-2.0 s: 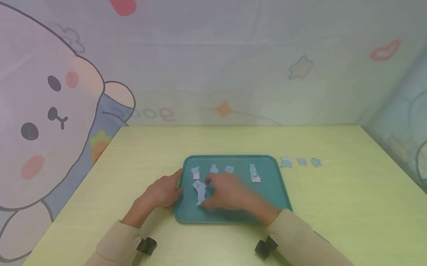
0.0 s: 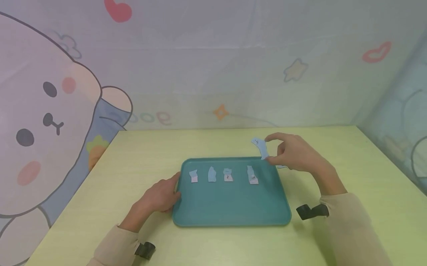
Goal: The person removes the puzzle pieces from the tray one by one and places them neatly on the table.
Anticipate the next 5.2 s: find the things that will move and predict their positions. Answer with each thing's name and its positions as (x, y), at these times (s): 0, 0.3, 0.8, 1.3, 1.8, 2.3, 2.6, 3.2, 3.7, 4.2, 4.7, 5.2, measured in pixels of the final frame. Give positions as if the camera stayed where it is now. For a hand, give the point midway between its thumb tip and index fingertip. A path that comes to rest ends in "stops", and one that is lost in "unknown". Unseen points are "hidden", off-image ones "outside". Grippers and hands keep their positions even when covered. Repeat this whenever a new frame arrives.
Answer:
long irregular blue puzzle piece: (261, 148) (273, 143) (296, 143) (314, 146) (323, 149) (327, 152) (329, 155) (329, 162) (328, 164) stops
right hand: (262, 150) (274, 146) (294, 145) (309, 148) (317, 150) (321, 154) (323, 156) (323, 161) (323, 163) (323, 164) (321, 149) (315, 139)

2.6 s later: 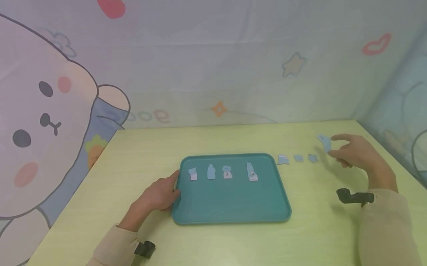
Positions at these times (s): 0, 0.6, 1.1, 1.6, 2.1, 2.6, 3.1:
long irregular blue puzzle piece: (325, 143) (326, 151) (324, 153) stops
right hand: (319, 145) (319, 151) (319, 152) (320, 153) (317, 139) (311, 128) (299, 130)

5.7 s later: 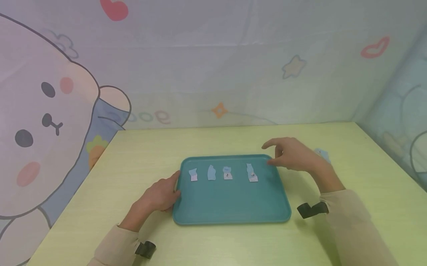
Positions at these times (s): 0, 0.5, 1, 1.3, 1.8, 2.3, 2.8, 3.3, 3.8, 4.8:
long blue and pink puzzle piece: (252, 173) (252, 173) (252, 173) (252, 173) (251, 173) (251, 173) (251, 172) (254, 168) (263, 164) (281, 163)
right hand: (260, 155) (256, 161) (252, 167) (250, 169) (248, 170) (248, 170) (249, 170) (251, 166) (260, 163) (277, 162)

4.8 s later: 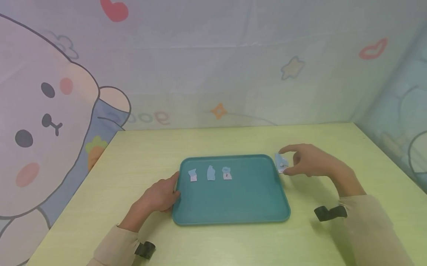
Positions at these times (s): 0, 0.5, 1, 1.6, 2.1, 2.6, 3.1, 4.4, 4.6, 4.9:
long blue and pink puzzle piece: (280, 163) (287, 167) (289, 172) (287, 177) (287, 178) (287, 179) (287, 180) (288, 186) stops
right hand: (276, 162) (282, 165) (284, 170) (282, 174) (283, 176) (281, 177) (282, 177) (252, 164) (245, 166) (236, 167)

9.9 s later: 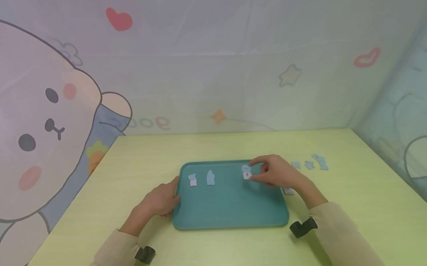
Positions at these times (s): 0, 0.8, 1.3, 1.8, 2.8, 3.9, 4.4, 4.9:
short blue and pink puzzle piece with dark mark: (247, 172) (257, 168) (263, 166) (270, 167) (291, 173) (305, 177) (304, 179) (304, 181)
right hand: (245, 171) (255, 168) (261, 166) (267, 166) (287, 172) (300, 176) stops

